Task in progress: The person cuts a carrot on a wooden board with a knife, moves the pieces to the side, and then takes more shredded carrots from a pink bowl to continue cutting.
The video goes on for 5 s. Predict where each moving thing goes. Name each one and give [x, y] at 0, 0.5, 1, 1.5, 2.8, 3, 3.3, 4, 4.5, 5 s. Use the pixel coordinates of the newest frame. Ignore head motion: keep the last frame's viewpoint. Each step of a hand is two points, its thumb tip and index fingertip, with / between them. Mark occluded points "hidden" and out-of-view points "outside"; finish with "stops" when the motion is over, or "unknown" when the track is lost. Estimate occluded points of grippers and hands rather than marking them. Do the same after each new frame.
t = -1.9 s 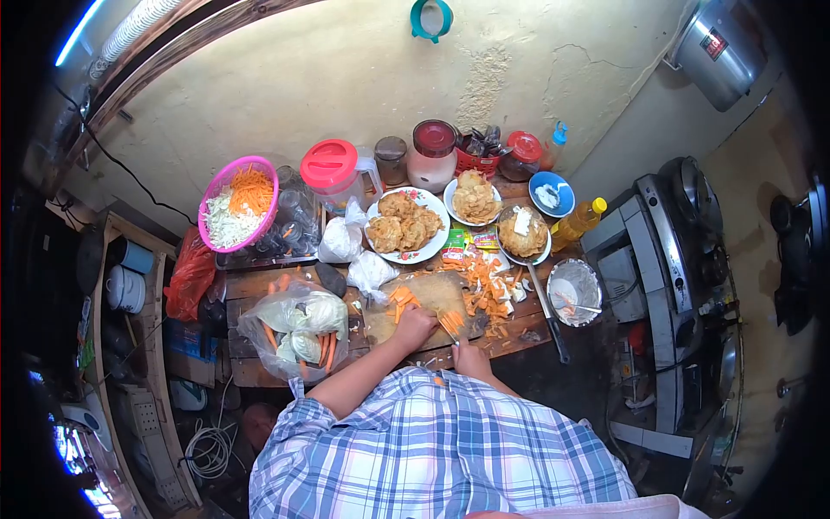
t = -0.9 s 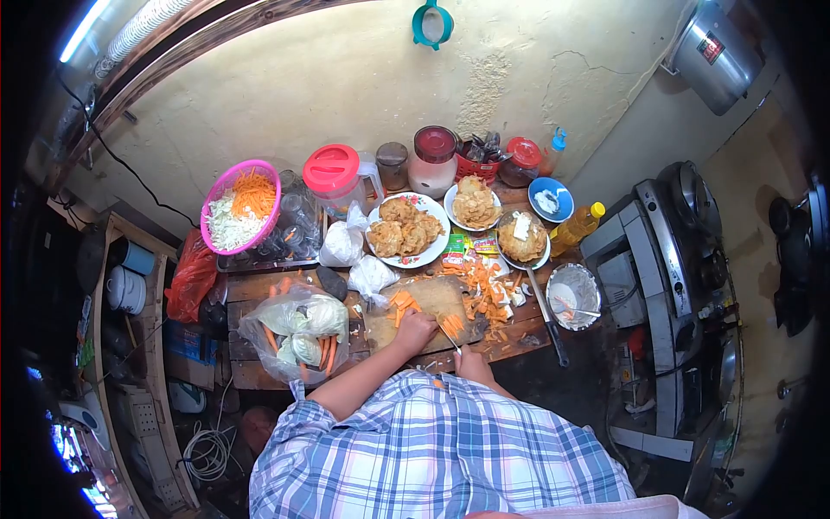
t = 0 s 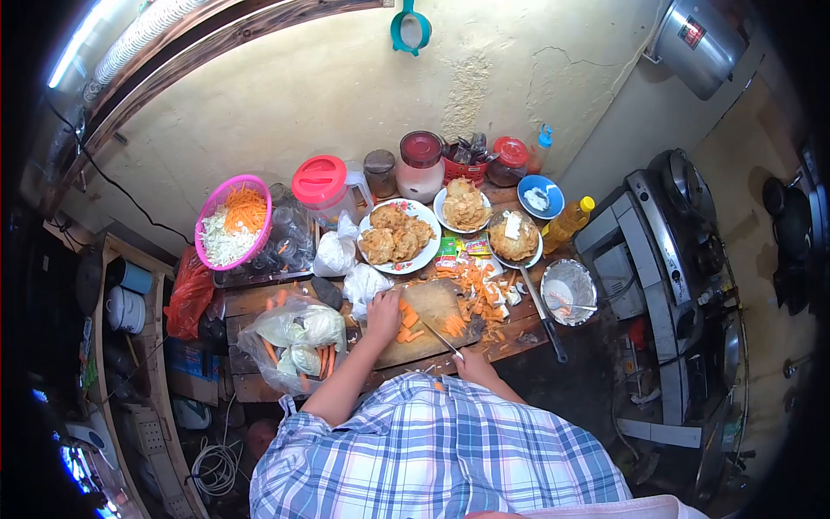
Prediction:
bunch of carrot slices: [406, 315] [405, 315] [431, 335] [440, 337] [438, 335] [439, 334] [438, 333] [438, 334] hidden hidden
left hand: [399, 309]/[401, 292] [400, 309]/[401, 304] [432, 335]/[433, 329] [439, 345]/[443, 328] [439, 340]/[439, 337] stops

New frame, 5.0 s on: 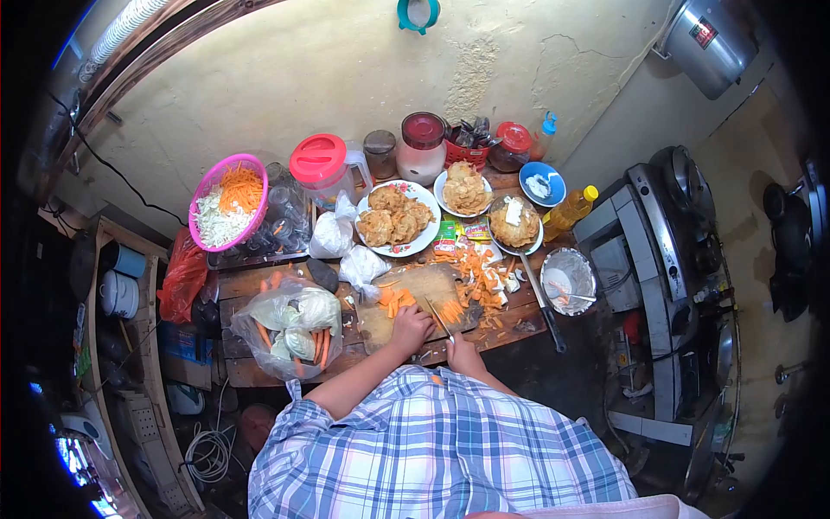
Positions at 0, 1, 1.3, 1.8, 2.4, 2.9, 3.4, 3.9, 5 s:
small kitchen knife: [444, 326] [442, 327] [442, 324] [470, 325] [472, 328] [450, 337] [450, 331] [447, 335] [449, 338]
bunch of carrot slices: hidden hidden hidden hidden [389, 293] [407, 312] [429, 321] [432, 328] [432, 327]
left hand: [434, 327]/[431, 323] [434, 326]/[431, 324] [434, 324]/[431, 321] [457, 345]/[463, 318] [415, 307]/[419, 291] [409, 325]/[407, 316] [423, 330]/[423, 326] [430, 341]/[431, 331] [428, 345]/[431, 325]
right hand: [447, 342]/[454, 341] [445, 342]/[453, 343] [447, 339]/[455, 339] [468, 338]/[475, 333] [481, 340]/[485, 347] [462, 349]/[468, 352] [462, 345]/[467, 351] [455, 347]/[461, 353] [455, 350]/[463, 355]

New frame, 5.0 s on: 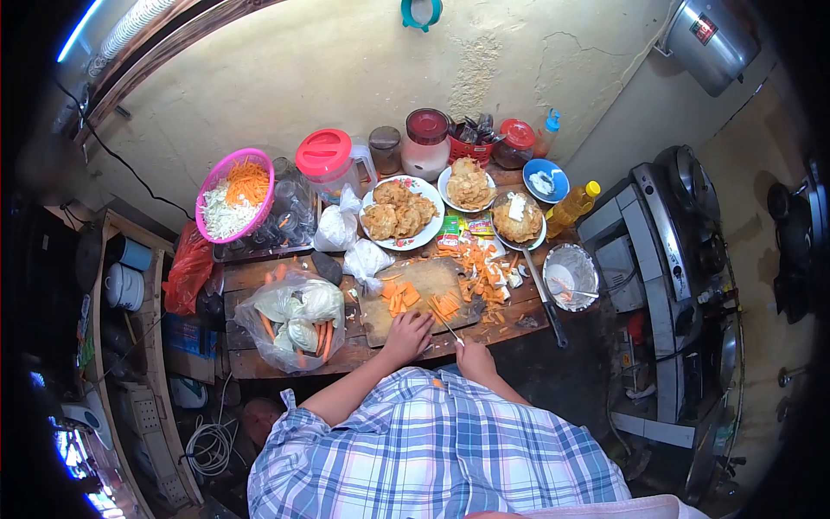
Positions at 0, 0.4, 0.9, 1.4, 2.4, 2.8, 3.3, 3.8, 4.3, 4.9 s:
small kitchen knife: [451, 331] [448, 329] [447, 328] [441, 325] [442, 324] [442, 325] [452, 322] [474, 329] [454, 325] [448, 327]
bunch of carrot slices: [434, 320] [434, 319] [433, 319] [433, 318] [432, 317] [433, 317] [434, 313] [397, 289] [406, 297] [427, 316]
left hand: [430, 337]/[433, 318] [429, 336]/[432, 318] [429, 337]/[432, 318] [429, 336]/[432, 318] [428, 336]/[431, 318] [429, 335]/[431, 318] [429, 336]/[434, 314] [434, 320]/[432, 293] [409, 307]/[412, 302] [423, 327]/[427, 320]
right hand: [457, 343]/[464, 348] [455, 343]/[462, 347] [451, 341]/[459, 341] [446, 337]/[454, 338] [447, 339]/[455, 340] [445, 338]/[453, 339] [455, 335]/[463, 336] [482, 344]/[490, 343] [460, 338]/[467, 342] [454, 338]/[460, 343]

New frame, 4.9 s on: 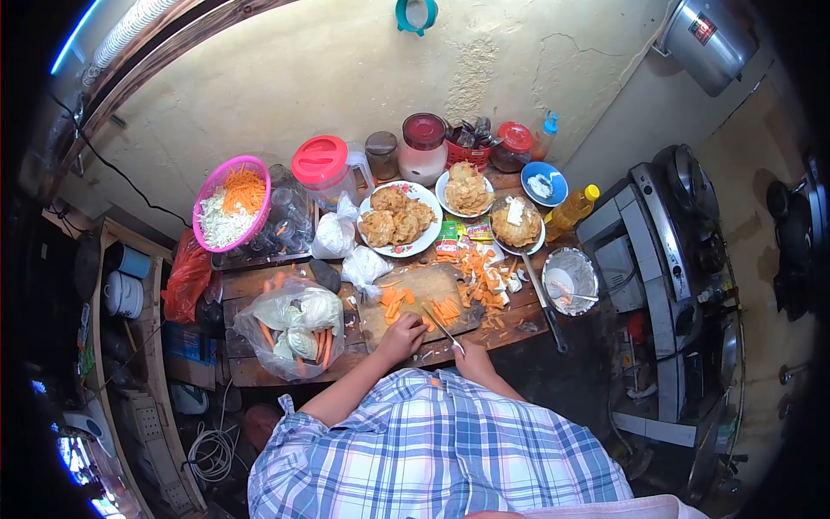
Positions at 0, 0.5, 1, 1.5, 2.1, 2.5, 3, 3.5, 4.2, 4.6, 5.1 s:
small kitchen knife: [447, 333] [448, 335] [444, 333] [439, 332] [439, 331] [434, 328] [432, 328] [436, 330] [435, 332] stops
right hand: [454, 345]/[460, 349] [455, 347]/[462, 349] [451, 345]/[459, 345] [445, 343]/[453, 343] [446, 343]/[454, 344] [442, 342]/[451, 342] [440, 342]/[449, 342] [444, 344]/[452, 343] [442, 346]/[451, 345] [439, 343]/[447, 342] [436, 341]/[444, 341]

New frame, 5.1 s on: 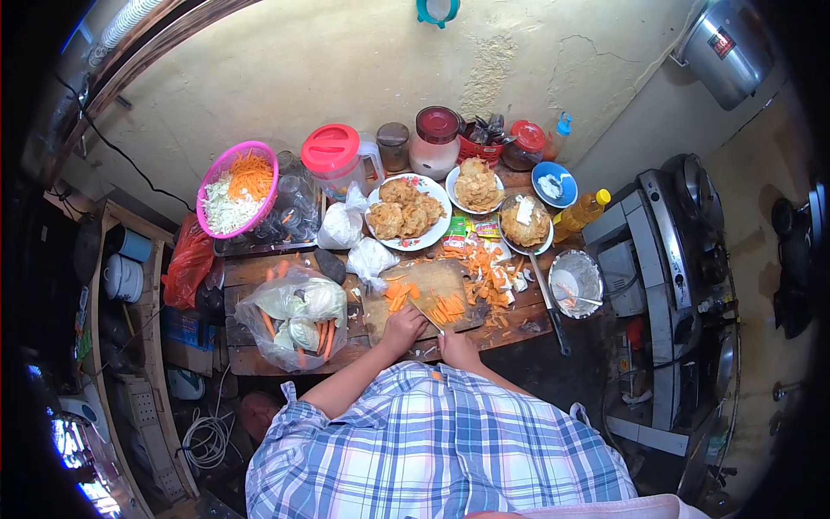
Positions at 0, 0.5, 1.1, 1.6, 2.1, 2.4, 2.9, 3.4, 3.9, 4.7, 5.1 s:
small kitchen knife: [433, 324] [453, 314] [454, 329] [453, 328] [448, 328] [441, 328] [438, 327] [434, 327] [437, 329] [435, 329] [430, 328]
bunch of carrot slices: [427, 317] [396, 290] [415, 291] [420, 291] [428, 319] stops
left hand: [425, 325]/[424, 321] [429, 312]/[427, 299] [416, 299]/[416, 282] [421, 299]/[422, 286] [424, 323]/[421, 315] [423, 323]/[422, 318] stops
right hand: [440, 337]/[448, 338] [459, 331]/[465, 335] [459, 340]/[464, 343] [458, 341]/[465, 345] [453, 341]/[460, 344] [449, 342]/[456, 343] [444, 340]/[452, 338] [439, 339]/[447, 338] stops

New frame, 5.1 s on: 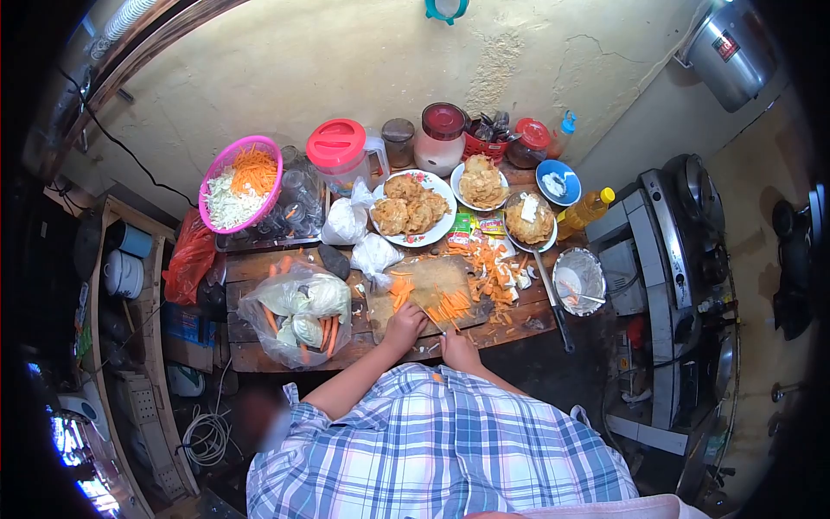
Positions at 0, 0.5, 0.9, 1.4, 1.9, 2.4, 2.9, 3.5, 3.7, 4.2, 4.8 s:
small kitchen knife: [434, 324] [436, 323] [432, 322] [450, 314] [447, 323] [449, 324] [447, 322] stops
bunch of carrot slices: [427, 315] [427, 316] [426, 316] [402, 289] [404, 290] [434, 314] stops
left hand: [426, 321]/[423, 317] [425, 321]/[422, 319] [424, 322]/[422, 319] [434, 314]/[433, 310] [402, 288]/[406, 282] [429, 323]/[431, 319] stops
right hand: [441, 339]/[449, 336] [444, 339]/[452, 338] [439, 337]/[447, 337] [456, 331]/[462, 333] [454, 338]/[459, 338] [455, 335]/[461, 338] [452, 335]/[460, 336] stops

